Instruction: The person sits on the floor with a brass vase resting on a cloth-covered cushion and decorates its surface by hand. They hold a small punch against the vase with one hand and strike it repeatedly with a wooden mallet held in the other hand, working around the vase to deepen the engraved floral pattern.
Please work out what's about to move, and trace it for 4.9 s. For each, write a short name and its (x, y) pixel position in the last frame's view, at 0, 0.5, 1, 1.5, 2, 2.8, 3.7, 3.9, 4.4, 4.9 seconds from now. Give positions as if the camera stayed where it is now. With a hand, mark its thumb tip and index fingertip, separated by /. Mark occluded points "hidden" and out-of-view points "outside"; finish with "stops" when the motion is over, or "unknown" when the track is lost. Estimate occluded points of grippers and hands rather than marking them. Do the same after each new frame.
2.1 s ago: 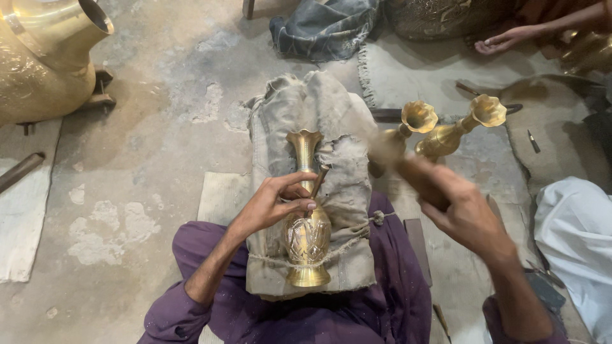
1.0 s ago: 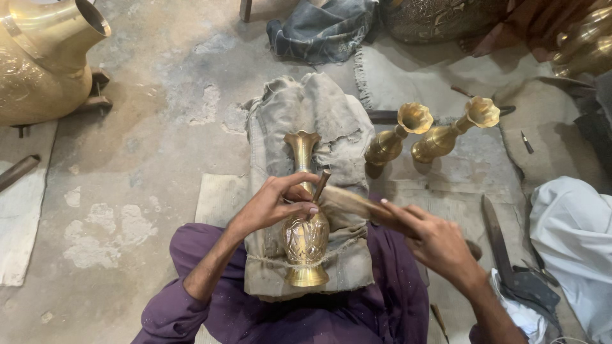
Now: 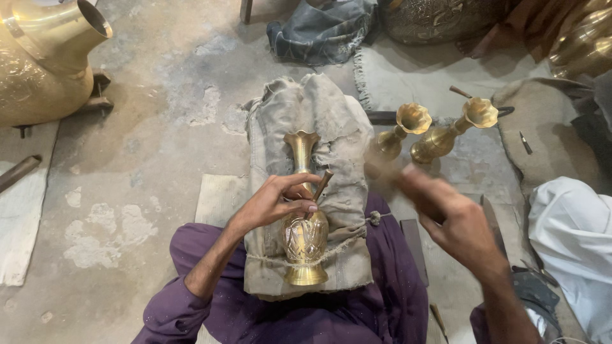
wooden mallet stick: (411, 186) (414, 177) (412, 226) (401, 171) (387, 180) (396, 182) (413, 183) (405, 167) (399, 189) (368, 219)
small metal punch: (321, 188) (321, 188) (316, 183) (318, 184) (318, 183) (318, 183) (319, 184) (319, 184) (321, 185) (260, 188)
left hand: (314, 207)/(322, 180) (313, 207)/(321, 179) (315, 201)/(316, 173) (316, 202)/(318, 174) (317, 203)/(318, 175) (316, 202)/(317, 173) (316, 202)/(319, 174) (316, 202)/(320, 173) (315, 203)/(322, 175) (275, 198)/(265, 178)
right hand: (418, 212)/(408, 172) (418, 210)/(413, 166) (361, 254)/(367, 237) (405, 201)/(407, 163) (413, 199)/(395, 162) (417, 202)/(403, 160) (418, 208)/(404, 166) (419, 206)/(410, 164) (416, 212)/(402, 167) (371, 255)/(376, 225)

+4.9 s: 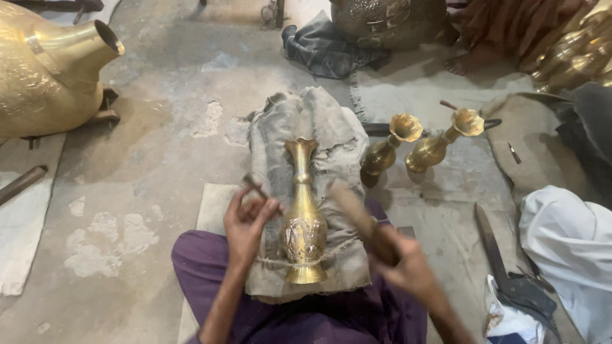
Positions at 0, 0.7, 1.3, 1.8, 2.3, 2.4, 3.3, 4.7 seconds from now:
wooden mallet stick: (365, 223) (301, 274) (403, 260) (378, 220) (389, 229) (382, 224) (386, 229) (400, 221)
small metal punch: (261, 193) (270, 226) (296, 181) (326, 212) (329, 217) stops
left hand: (275, 203)/(265, 184) (287, 231)/(269, 217) (298, 215)/(295, 183) (318, 228)/(331, 203) (317, 229)/(335, 208) stops
right hand: (369, 258)/(373, 228) (329, 285)/(322, 260) (349, 264)/(361, 260) (370, 265)/(381, 251) (381, 251)/(396, 243) (388, 246)/(399, 232) (409, 247)/(410, 225) (414, 244)/(416, 223)

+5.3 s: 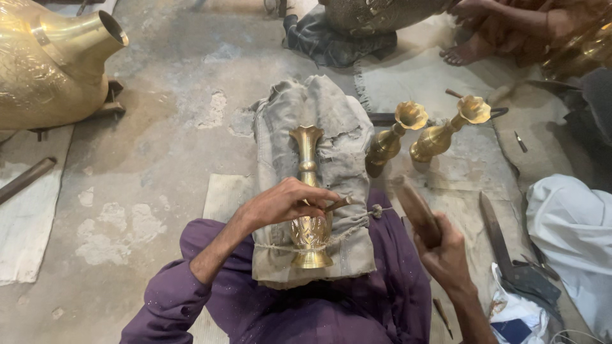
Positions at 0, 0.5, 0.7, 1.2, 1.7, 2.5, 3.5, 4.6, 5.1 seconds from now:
wooden mallet stick: (418, 213) (423, 215) (416, 216) (420, 220) (424, 229) (410, 201) (402, 209) (392, 211) (427, 196)
small metal punch: (335, 205) (332, 207) (332, 209) (332, 210) (319, 185) (335, 201) stops
left hand: (322, 216)/(342, 196) (321, 218)/(340, 198) (320, 218)/(339, 201) (320, 219)/(339, 203) (316, 202)/(326, 179) (323, 215)/(339, 193) stops
right hand: (418, 231)/(421, 211) (421, 233)/(422, 209) (417, 230)/(420, 213) (420, 232)/(422, 215) (405, 243)/(410, 230) (399, 230)/(409, 215) (419, 227)/(422, 206) stops

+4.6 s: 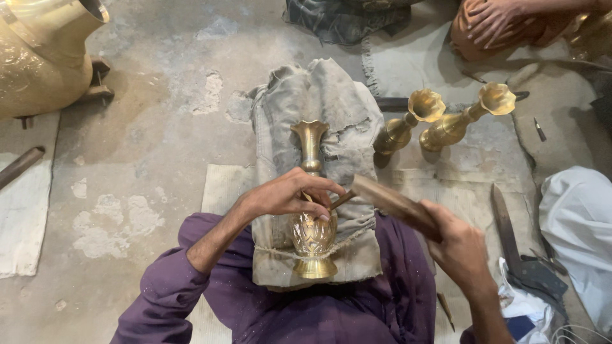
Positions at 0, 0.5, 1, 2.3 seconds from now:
wooden mallet stick: (400, 208) (438, 194) (435, 199) (423, 199)

